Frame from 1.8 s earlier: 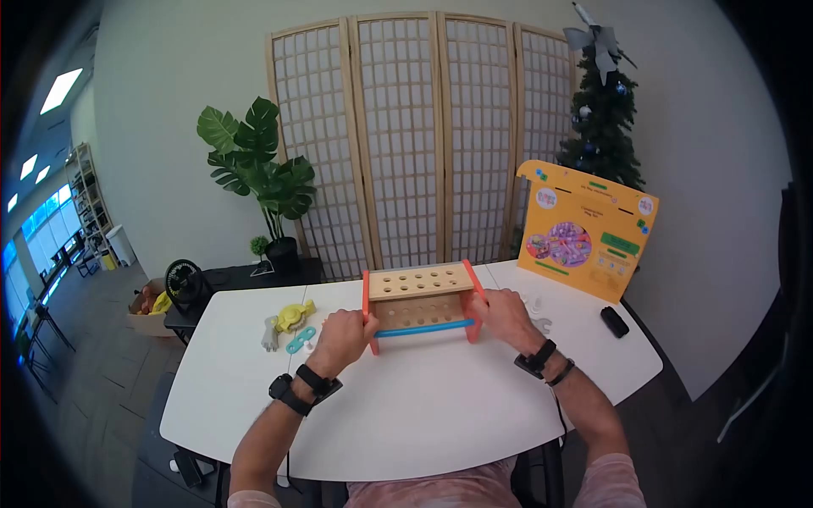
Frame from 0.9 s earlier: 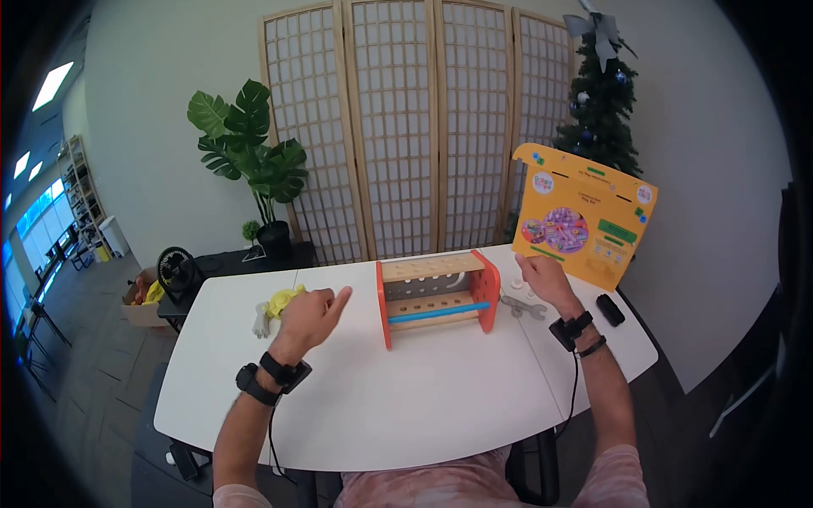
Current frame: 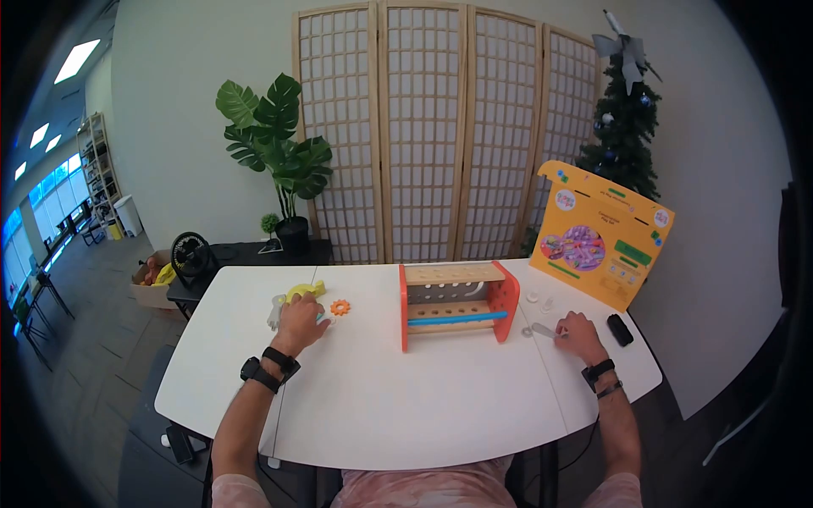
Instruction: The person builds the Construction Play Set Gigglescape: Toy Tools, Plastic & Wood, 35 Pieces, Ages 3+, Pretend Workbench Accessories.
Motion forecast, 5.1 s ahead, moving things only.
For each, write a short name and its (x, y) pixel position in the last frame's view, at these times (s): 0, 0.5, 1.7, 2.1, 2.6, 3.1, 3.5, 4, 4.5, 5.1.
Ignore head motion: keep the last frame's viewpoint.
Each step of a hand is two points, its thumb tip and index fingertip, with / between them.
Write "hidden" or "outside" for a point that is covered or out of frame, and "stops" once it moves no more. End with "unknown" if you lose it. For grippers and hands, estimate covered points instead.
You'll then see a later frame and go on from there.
gray toy wrench: (545, 331) (569, 316) (435, 345) (439, 346) (424, 368) (442, 359) (442, 354) (429, 341) (428, 331) (424, 328)
white toy nut: hidden hidden (412, 357) (412, 343) (412, 342) (436, 337) (436, 334) (428, 317) (423, 311) (416, 311)
white toy bolt: (319, 329) (319, 329) (319, 329) (319, 329) (319, 329) (316, 326) (314, 325) (375, 313) (393, 308) (396, 304)
left hand: (327, 318)/(319, 314) (341, 322)/(337, 317) (407, 357)/(415, 342) (403, 349)/(413, 325) (402, 339)/(404, 337) (325, 343)/(316, 320) (321, 324)/(314, 321) (375, 320)/(375, 308) (389, 312)/(395, 299) (400, 312)/(398, 294)
right hand: (560, 338)/(562, 331) (578, 304)/(572, 303) (453, 352)/(439, 340) (450, 357)/(435, 338) (431, 374)/(416, 362) (451, 364)/(438, 355) (449, 358)/(440, 350) (438, 339)/(432, 333) (432, 333)/(426, 329) (422, 327)/(416, 324)

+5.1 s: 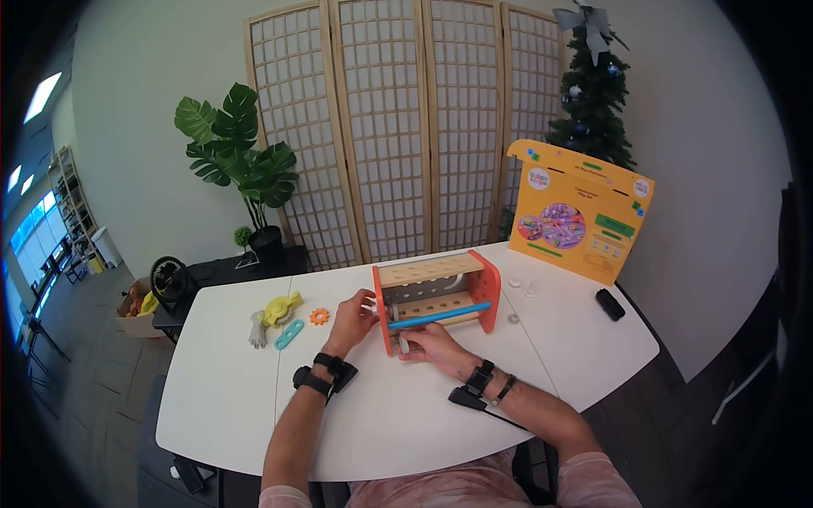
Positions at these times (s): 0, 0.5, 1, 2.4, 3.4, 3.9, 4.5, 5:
left hand: (379, 314)/(375, 295) (377, 314)/(371, 302) (376, 313)/(372, 303) (371, 310)/(374, 309) (371, 309)/(375, 302) (373, 307)/(377, 301) (374, 307)/(373, 304) (361, 303)/(358, 293)
right hand: (403, 328)/(396, 325) (396, 328)/(391, 323) (394, 329)/(391, 326) (393, 328)/(387, 330) (393, 329)/(388, 334) (393, 329)/(388, 334) (395, 327)/(389, 334) (414, 359)/(408, 353)

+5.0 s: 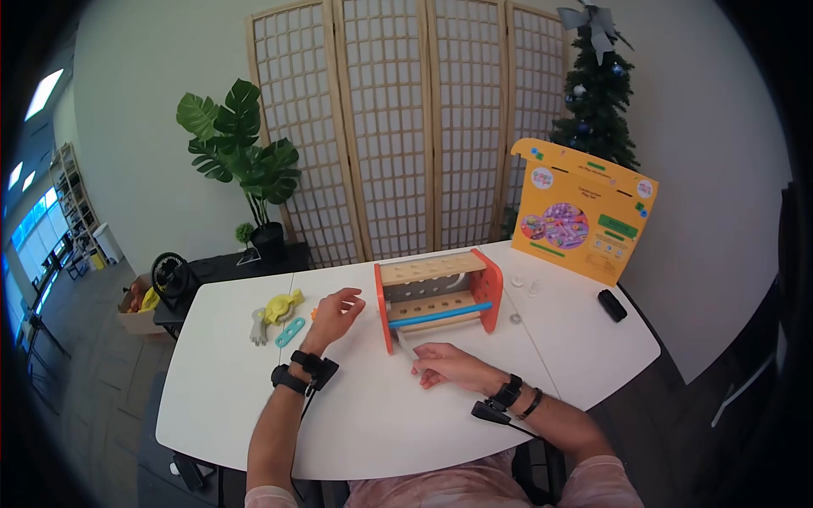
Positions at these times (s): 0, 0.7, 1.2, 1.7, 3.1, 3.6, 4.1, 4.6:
wooden toy workbench with red sides: (437, 295) (437, 295) (437, 296) (415, 303) stops
gray toy wrench: (406, 345) (542, 302) (537, 310) (526, 319) (406, 375) (407, 380) stops
dark gray toy nut: hidden hidden hidden (493, 304) (498, 316) (489, 314) (435, 349) (431, 357)
left hand: (363, 302)/(360, 291) (335, 317)/(334, 309) (396, 324)/(390, 283) (370, 329)/(365, 294) (395, 384)/(402, 387) (393, 382)/(415, 395) (399, 381)/(419, 397) (404, 376)/(423, 393)
right hand: (415, 358)/(410, 352) (549, 322)/(550, 312) (545, 325)/(552, 316) (537, 337)/(538, 324) (500, 319)/(502, 318) (489, 318)/(484, 304) (445, 362)/(435, 350) (438, 366)/(432, 354)

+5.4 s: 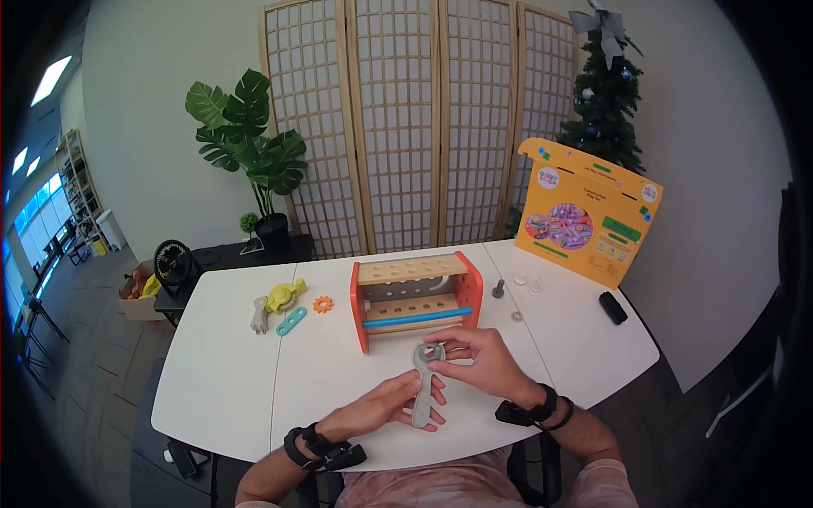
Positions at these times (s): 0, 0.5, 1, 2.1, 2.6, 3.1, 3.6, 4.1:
gray toy wrench: (423, 385) (427, 387) (429, 388) (423, 377) (430, 380) (426, 373) (428, 331) (433, 308)
dark gray toy nut: (429, 353) (430, 357) (429, 358) (422, 345) (431, 350) (426, 342) (424, 303) (429, 285)
dark gray toy bolt: (498, 290) (498, 290) (498, 290) (498, 290) (498, 290) (498, 290) (499, 290) (486, 237)
left hand: (418, 375)/(441, 384) (422, 380)/(443, 386) (424, 383)/(444, 388) (417, 370)/(439, 377) (427, 375)/(446, 380) (421, 367)/(442, 373) (421, 325)/(438, 324) (428, 302)/(440, 298)
right hand: (433, 364)/(425, 336) (431, 364)/(423, 338) (432, 366)/(424, 343) (484, 292)/(481, 275) (434, 355)/(426, 333) (508, 264)/(508, 254) (494, 291)/(502, 282) (484, 243)/(484, 232)

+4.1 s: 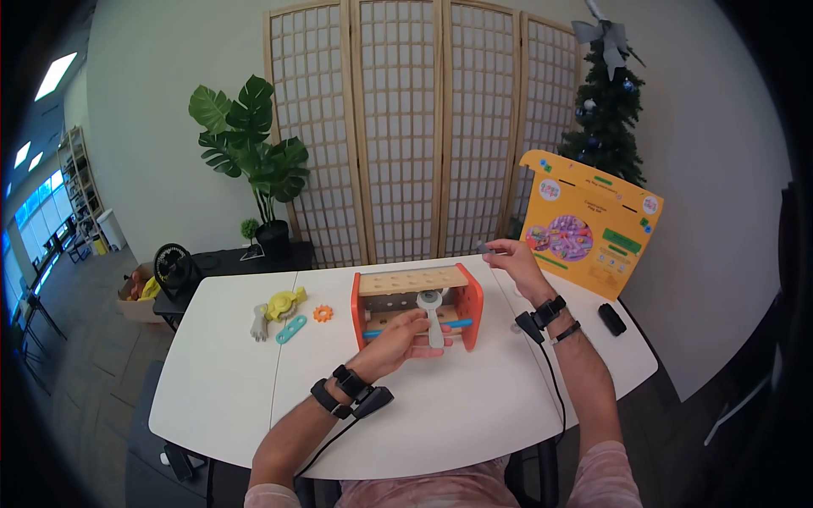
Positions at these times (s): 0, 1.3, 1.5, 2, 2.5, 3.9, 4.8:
gray toy wrench: (433, 320) (435, 305) stops
dark gray toy bolt: (486, 249) (426, 266) stops
left hand: (428, 314)/(440, 310) (425, 293)/(436, 288) (425, 292)/(436, 286) (423, 290)/(433, 287) stops
right hand: (485, 255)/(485, 244) (431, 266)/(418, 255) (430, 266)/(419, 255) (425, 260)/(419, 256) (413, 257)/(428, 258) (415, 260)/(435, 259) (417, 264)/(433, 263)

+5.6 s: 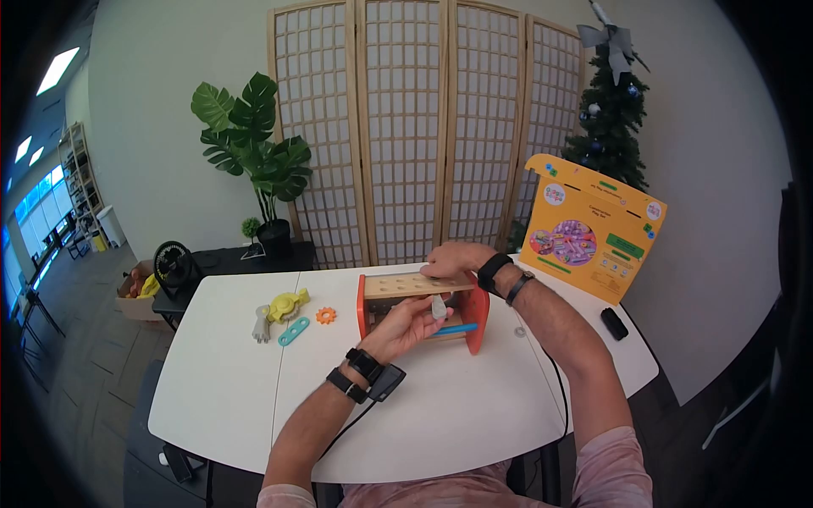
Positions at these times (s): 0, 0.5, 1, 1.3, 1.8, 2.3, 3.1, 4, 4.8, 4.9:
gray toy wrench: (438, 307) (438, 307) (439, 308) (439, 308) (444, 324) (454, 363) (538, 327) (550, 336) stops
left hand: (427, 294)/(440, 291) (428, 294)/(440, 291) (427, 294)/(440, 291) (428, 294)/(441, 291) (436, 313)/(448, 313) (447, 363)/(462, 342) (352, 295)/(346, 293) (356, 294)/(370, 297) (360, 308)/(366, 302) (359, 319)/(363, 308)
right hand: (418, 265)/(437, 270) (423, 267)/(440, 269) (425, 270)/(438, 274) (427, 272)/(439, 276) (437, 265)/(458, 266) (468, 381)/(457, 362) (539, 324)/(546, 324) (482, 290)/(475, 305) (487, 305)/(477, 312) (491, 318)/(482, 317)

